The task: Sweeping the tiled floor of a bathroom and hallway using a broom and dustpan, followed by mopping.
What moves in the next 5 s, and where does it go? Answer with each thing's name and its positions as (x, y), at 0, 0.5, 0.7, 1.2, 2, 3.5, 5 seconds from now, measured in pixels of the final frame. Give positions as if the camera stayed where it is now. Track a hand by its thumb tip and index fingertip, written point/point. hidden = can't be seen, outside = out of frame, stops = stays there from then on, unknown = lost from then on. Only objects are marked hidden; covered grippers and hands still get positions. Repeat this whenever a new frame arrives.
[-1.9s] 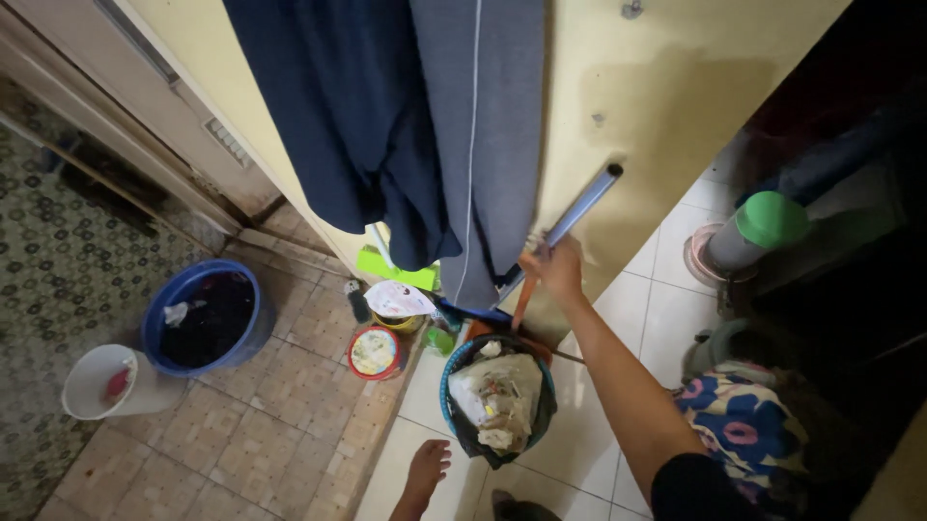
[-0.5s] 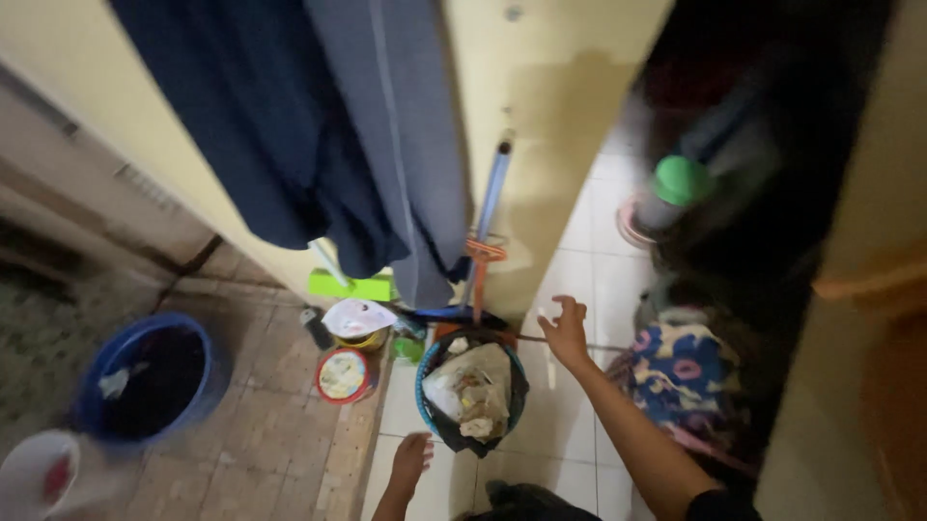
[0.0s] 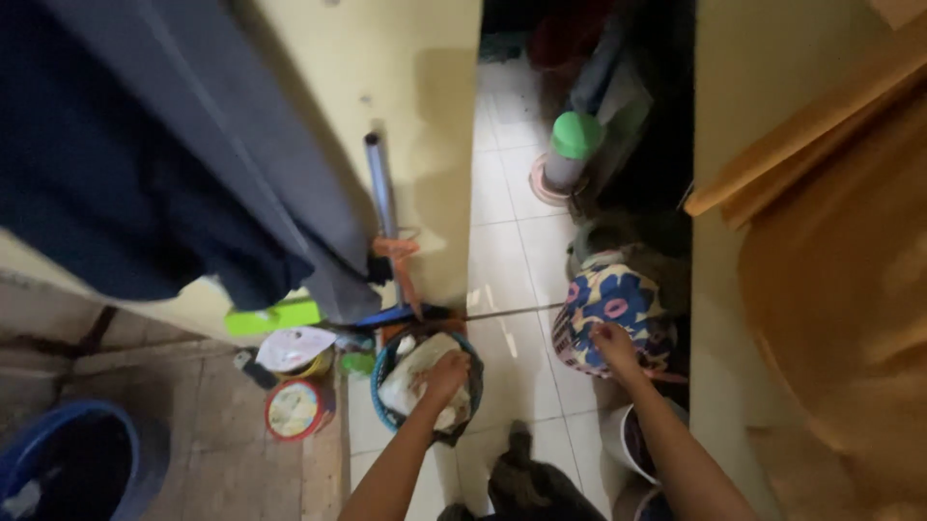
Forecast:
spin mop with steel pole and green grip: hidden hidden hidden (722, 146) (715, 145) (595, 178) (690, 151)
grey-green spin mop bucket: (608, 243) (608, 243) (608, 243) (608, 243) (608, 243) (564, 243) (586, 246)
left hand: (466, 353)/(470, 354) (563, 245)/(569, 246) (579, 208)/(586, 207) (577, 175)/(582, 170) (575, 159)/(582, 153) (626, 124)/(617, 132) (589, 219)/(590, 222)
right hand: (589, 329)/(591, 329) (619, 254)/(617, 257) (627, 215)/(627, 223) (639, 168)/(640, 175) (614, 131)/(617, 137) (574, 196)/(580, 183) (822, 22)/(781, 57)

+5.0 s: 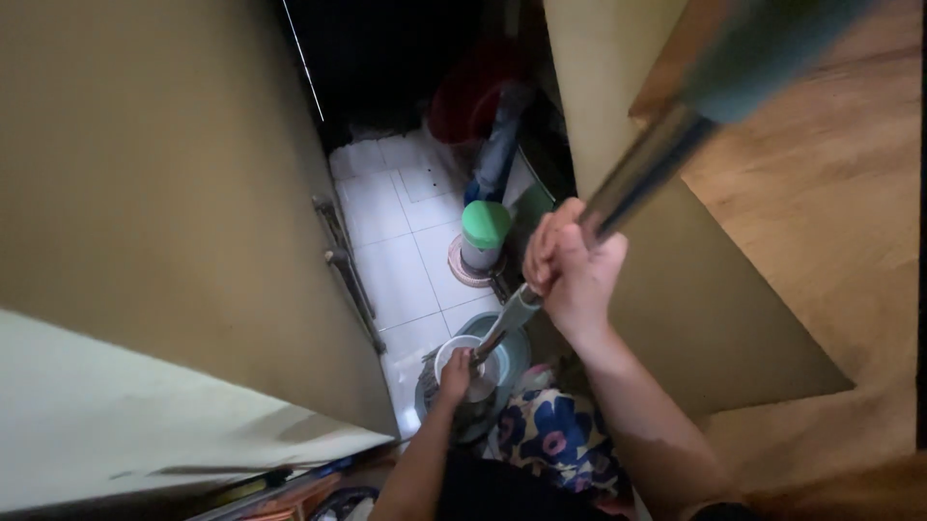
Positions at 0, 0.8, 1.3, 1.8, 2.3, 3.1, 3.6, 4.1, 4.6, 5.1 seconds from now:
spin mop with steel pole and green grip: (524, 301) (534, 334) (564, 394) (596, 468) (586, 495) outside outside outside outside outside
left hand: (468, 345)/(471, 343) (458, 364)/(458, 367) (468, 400)/(463, 391) (483, 463)/(475, 434) (537, 512)/(528, 493) outside outside outside outside outside
right hand: (573, 235)/(554, 254) (559, 274)/(561, 310) (695, 390)/(667, 444) outside outside outside outside outside outside outside

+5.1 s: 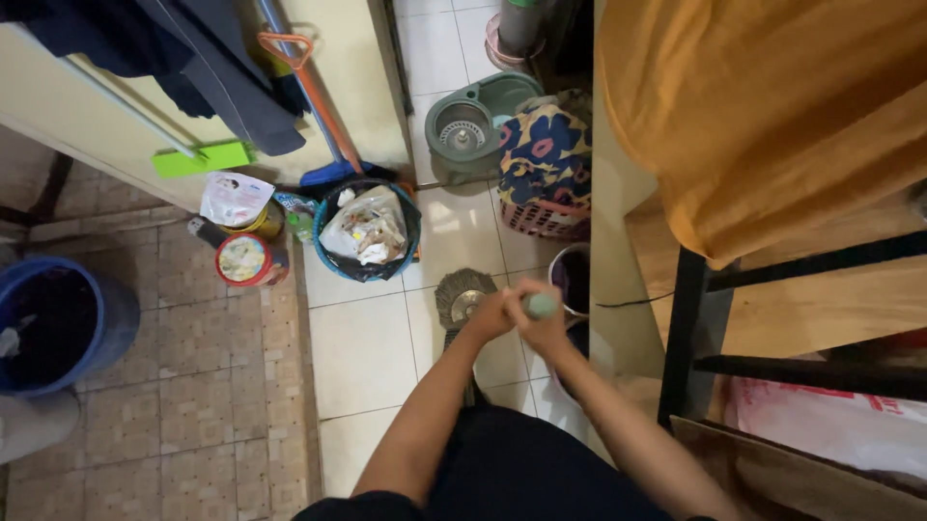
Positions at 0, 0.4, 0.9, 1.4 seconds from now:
spin mop with steel pole and green grip: (510, 304) (553, 272) (540, 279) (527, 311)
left hand: (523, 314)/(524, 304) (556, 295)/(554, 286) (554, 271)/(523, 289) (553, 303)/(540, 301)
right hand: (507, 295)/(516, 309) (557, 239)/(568, 257) (522, 206)/(550, 246) (508, 308)/(537, 313)

